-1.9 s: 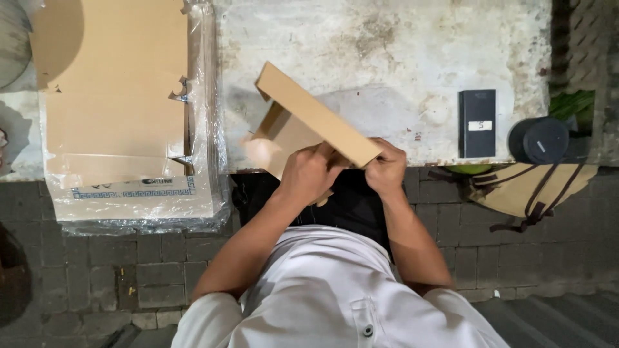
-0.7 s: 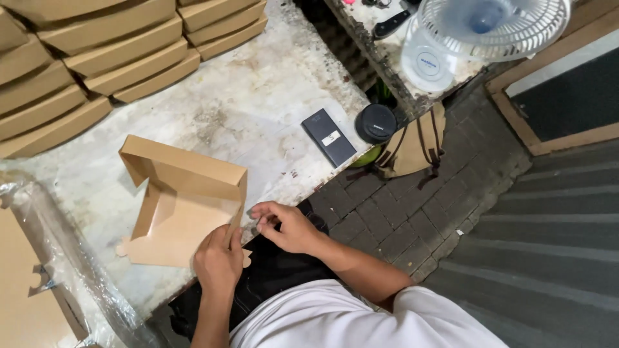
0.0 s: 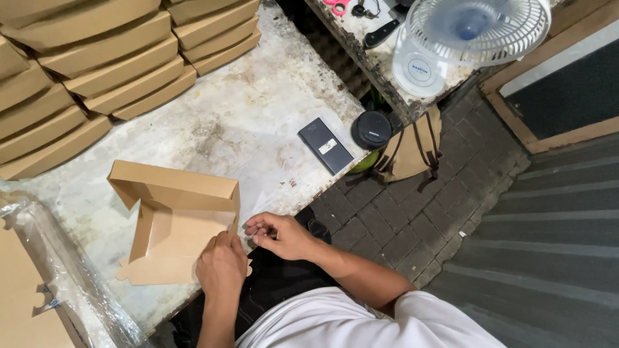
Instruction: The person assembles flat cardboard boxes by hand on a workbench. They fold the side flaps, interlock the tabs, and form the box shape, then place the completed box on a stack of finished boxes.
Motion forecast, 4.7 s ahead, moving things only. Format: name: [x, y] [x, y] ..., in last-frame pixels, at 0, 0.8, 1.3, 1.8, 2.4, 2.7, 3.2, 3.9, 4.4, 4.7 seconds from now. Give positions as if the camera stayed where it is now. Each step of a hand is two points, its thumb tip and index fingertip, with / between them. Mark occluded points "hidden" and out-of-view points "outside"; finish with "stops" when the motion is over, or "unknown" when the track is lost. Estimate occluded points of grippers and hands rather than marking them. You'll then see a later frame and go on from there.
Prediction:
folded brown cardboard box: [179, 224] [196, 236] [199, 259] [226, 255] [199, 229] [173, 212] [187, 212] [174, 220] [200, 210] [205, 213]
left hand: [235, 239]/[230, 245] [269, 259]/[259, 229] [273, 262]/[264, 235] [170, 263]/[146, 246] [184, 266]/[168, 263] [172, 261]/[139, 251] [172, 255]/[123, 244] [244, 251]/[247, 242] [226, 265]/[235, 266] [236, 264]/[233, 259]
right hand: [255, 239]/[247, 224] [262, 226]/[256, 206] [257, 244]/[256, 225] [278, 235]/[269, 218] [290, 186]/[275, 191] [267, 214]/[259, 194] [268, 215]/[267, 202] [259, 237]/[253, 227] [249, 250]/[246, 233] [246, 253]/[241, 227]

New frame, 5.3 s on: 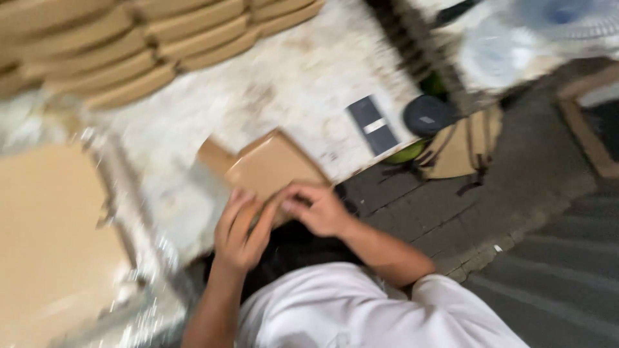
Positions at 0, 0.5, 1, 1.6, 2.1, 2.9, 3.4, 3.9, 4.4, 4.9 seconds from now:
folded brown cardboard box: [266, 172] [253, 170] [259, 170] [265, 167] [269, 166] [280, 153] [285, 153] [280, 170] [279, 164] [286, 154]
left hand: [270, 215]/[275, 205] [264, 205]/[270, 197] [263, 213]/[266, 203] [267, 218]/[265, 208] [264, 228]/[268, 215] [275, 203]/[258, 183] [301, 214]/[289, 196] [234, 175]/[233, 184] [252, 193]/[248, 170] [261, 200]/[267, 189]
right hand: [281, 202]/[279, 200] [286, 183]/[285, 178] [279, 187]/[281, 190] [276, 183]/[273, 178] [272, 189]/[268, 182] [280, 195]/[280, 191] [285, 186]/[283, 166] [305, 198]/[291, 162] [296, 205]/[289, 188] [298, 200]/[296, 190]

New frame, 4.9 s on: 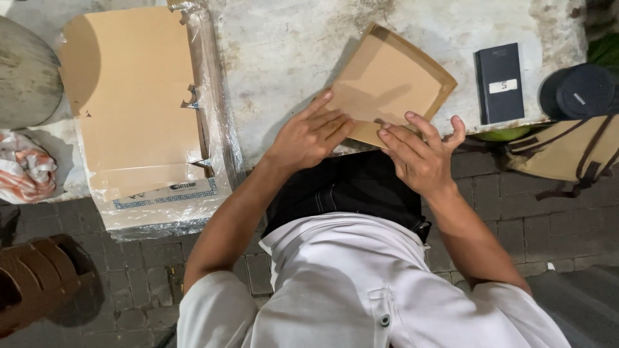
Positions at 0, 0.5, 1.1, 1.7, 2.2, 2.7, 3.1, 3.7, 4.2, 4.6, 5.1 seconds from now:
folded brown cardboard box: [387, 87] [379, 92] [340, 101] [347, 101] [356, 105] [351, 102] [345, 102] [319, 93] [365, 83] [380, 90] [373, 90]
left hand: [342, 130]/[352, 122] [350, 163]/[348, 115] [374, 137]/[379, 130] [382, 123]/[386, 123] [387, 131]/[386, 140] [388, 132]/[384, 135] [384, 134]/[381, 127] [377, 132]/[391, 127] [358, 164]/[264, 127] [328, 140]/[312, 106] [337, 143]/[317, 101]
right hand: [380, 144]/[380, 132] [420, 124]/[430, 109] [398, 133]/[400, 132] [391, 141]/[398, 123] [404, 120]/[418, 125] [396, 127]/[408, 128] [400, 128]/[410, 120] [386, 132]/[403, 105] [407, 114]/[438, 79] [409, 113]/[445, 74] [388, 132]/[424, 88]

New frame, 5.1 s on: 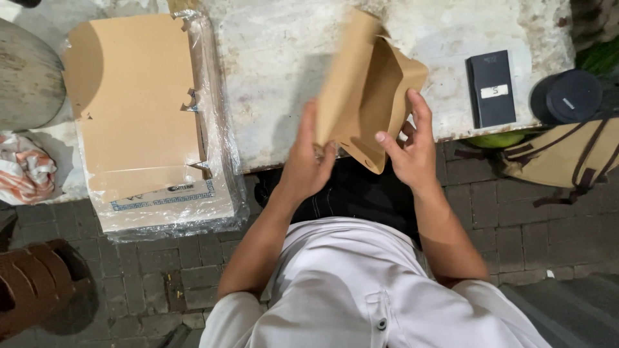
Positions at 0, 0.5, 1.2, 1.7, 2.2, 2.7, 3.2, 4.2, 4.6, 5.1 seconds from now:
left hand: [333, 143]/[314, 101] [337, 143]/[337, 110] [344, 143]/[336, 106] [364, 146]/[381, 137] [365, 148]/[367, 139] [259, 118]/[232, 95] [208, 142]/[174, 129] [224, 134]/[190, 125] [215, 135]/[190, 126] [203, 140]/[191, 121]
right hand: [384, 133]/[419, 90] [368, 167]/[399, 113] [361, 136]/[361, 129] [393, 128]/[412, 106] [396, 120]/[425, 95] outside outside outside [397, 12]/[397, 10] [329, 15]/[326, 11]

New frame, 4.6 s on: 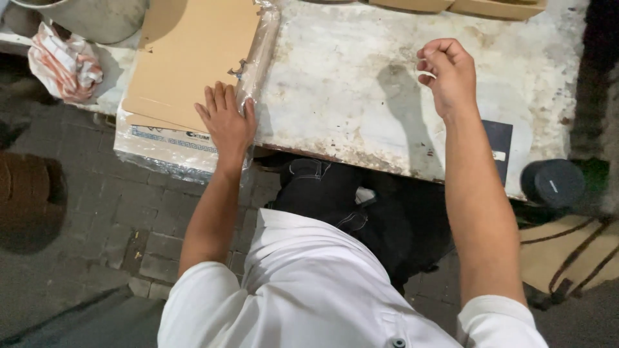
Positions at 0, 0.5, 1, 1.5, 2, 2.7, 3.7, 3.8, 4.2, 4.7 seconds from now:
flat die-cut cardboard box blank: [192, 58] [195, 60] [192, 56] [192, 40] [353, 75] [380, 90] [353, 102] [354, 107] [357, 108] [359, 104]
left hand: [248, 99]/[230, 85] [234, 103]/[232, 84] [210, 99]/[215, 106] [182, 42]/[180, 44] [363, 134]/[367, 118] [336, 131]/[323, 100] [299, 136]/[286, 118] [292, 145]/[283, 136] [291, 136]/[286, 132] [302, 124]/[305, 101]
right hand: [429, 54]/[429, 52] [376, 46]/[375, 42] [377, 51]/[378, 47] [380, 50]/[382, 47] [409, 102]/[397, 99] [410, 141]/[414, 132] [371, 144]/[369, 129] [374, 145]/[370, 132] [371, 150]/[379, 123] [371, 147]/[380, 124]

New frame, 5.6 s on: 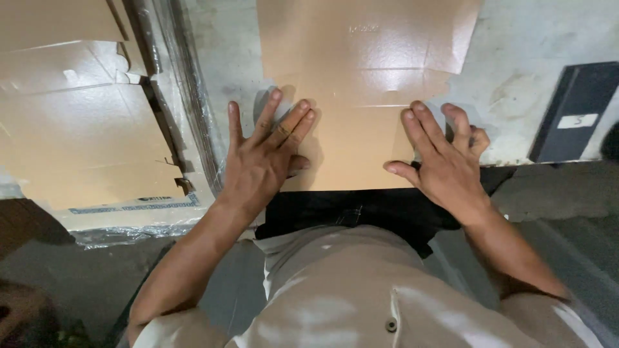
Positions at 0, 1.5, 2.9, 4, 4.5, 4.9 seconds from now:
flat die-cut cardboard box blank: [363, 82] [362, 71] [374, 77] [375, 65] [379, 69] [368, 107]
left hand: [306, 159]/[314, 115] [316, 174]/[324, 162] [313, 161]/[312, 153] [289, 157]/[309, 127] [320, 143]/[316, 138] [334, 236]/[334, 212]
right hand: [384, 168]/[407, 113] [395, 172]/[395, 157] [426, 145]/[428, 140] [409, 165]/[416, 127] [405, 178]/[428, 131] [437, 149]/[429, 129]

